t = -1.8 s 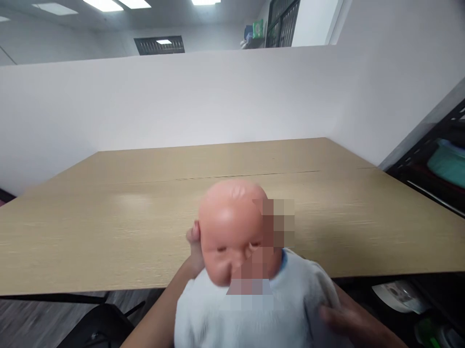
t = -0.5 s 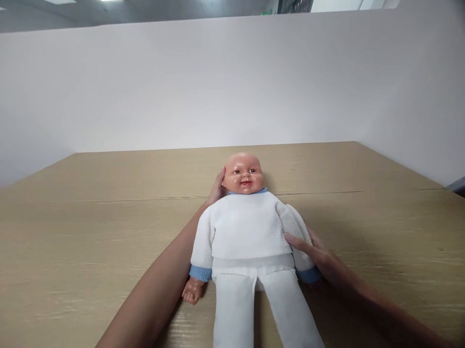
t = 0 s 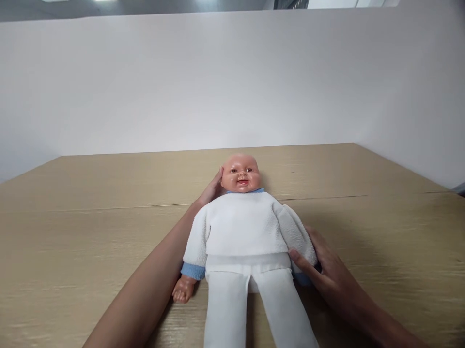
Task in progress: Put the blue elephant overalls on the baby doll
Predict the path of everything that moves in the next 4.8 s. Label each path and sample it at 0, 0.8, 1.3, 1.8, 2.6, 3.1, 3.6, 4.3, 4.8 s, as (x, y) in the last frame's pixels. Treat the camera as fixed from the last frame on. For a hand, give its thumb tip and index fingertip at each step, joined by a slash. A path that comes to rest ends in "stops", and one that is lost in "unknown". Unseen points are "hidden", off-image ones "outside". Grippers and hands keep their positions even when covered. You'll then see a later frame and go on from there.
baby doll in white outfit: (246, 246) (243, 236) (243, 235) (243, 233) (240, 225) stops
left hand: (224, 167)/(244, 173) (224, 167)/(241, 173) (225, 168)/(241, 175) (226, 167)/(235, 169) unknown

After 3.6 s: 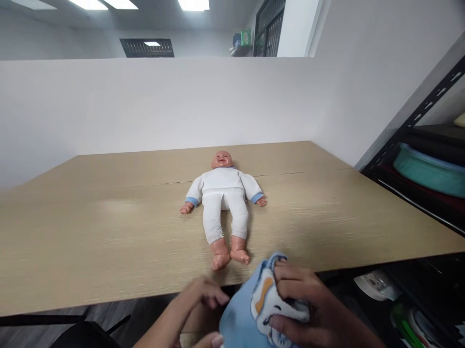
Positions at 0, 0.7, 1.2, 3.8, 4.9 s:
blue elephant overalls: (260, 311) (228, 204) (226, 194) (233, 173) (228, 241)
left hand: (216, 336)/(230, 288) (221, 182)/(218, 180) (219, 183)/(223, 175) (210, 177)/(211, 184) (215, 230)/(215, 231)
right hand: (268, 323)/(276, 319) (262, 204)/(257, 190) (246, 198)/(238, 186) (247, 176)/(229, 164) (229, 232)/(223, 228)

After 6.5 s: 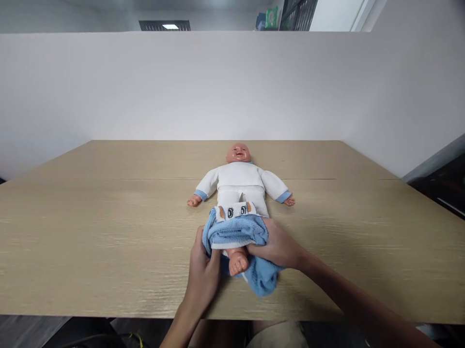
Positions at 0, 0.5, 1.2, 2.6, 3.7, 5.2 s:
blue elephant overalls: (241, 242) (245, 242) (257, 245) (267, 229) (267, 228) (277, 262)
left hand: (221, 233)/(220, 226) (224, 237)/(224, 225) (259, 235)/(264, 225) (255, 240)/(263, 234) (260, 241)/(273, 233) (280, 254)/(272, 233)

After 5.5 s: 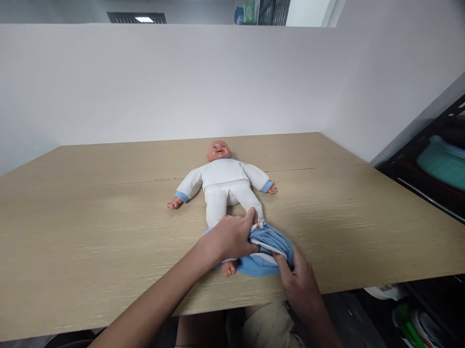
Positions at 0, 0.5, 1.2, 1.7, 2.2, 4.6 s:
blue elephant overalls: (262, 249) (248, 234) (233, 229) (229, 224) (222, 208) (226, 211)
left hand: (258, 247)/(256, 225) (247, 238)/(249, 214) (214, 220)/(215, 215) (206, 206)/(209, 199) (208, 183)/(205, 188) unknown
right hand: (275, 249)/(274, 239) (259, 238)/(264, 221) (257, 210)/(260, 212) (249, 206)/(246, 203) (242, 182)/(243, 186) (241, 183)/(239, 186)

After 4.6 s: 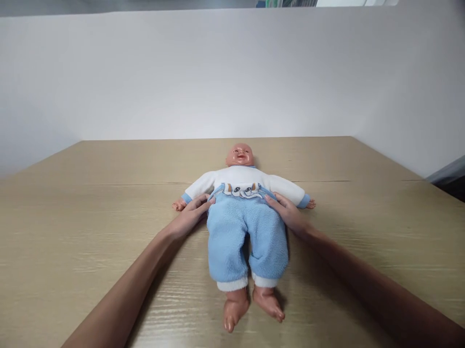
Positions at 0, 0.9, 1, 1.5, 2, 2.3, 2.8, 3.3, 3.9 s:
baby doll in white outfit: (243, 197) (243, 197) (243, 197) (241, 205) (243, 200) (243, 201) (244, 207) (242, 206) (241, 201)
right hand: (265, 195)/(261, 198) (263, 190)/(264, 198) (267, 192)/(264, 200) (268, 201)/(271, 208) (274, 195)/(267, 192) (273, 193)/(265, 189) (275, 199)/(275, 204) (267, 197)/(270, 205) (272, 192)/(267, 192)

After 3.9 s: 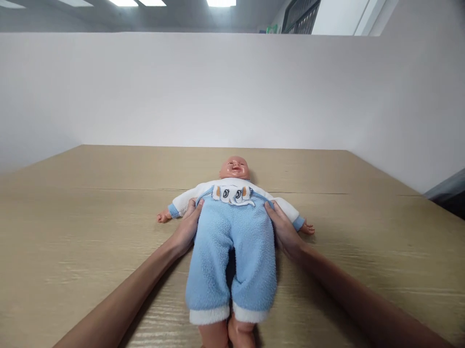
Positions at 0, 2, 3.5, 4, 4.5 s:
left hand: (206, 198)/(207, 202) (193, 199)/(194, 198) (199, 184)/(199, 187) unknown
right hand: (266, 202)/(261, 203) (189, 196)/(187, 194) (215, 183)/(218, 186) (219, 181)/(223, 183) (222, 181)/(226, 182)

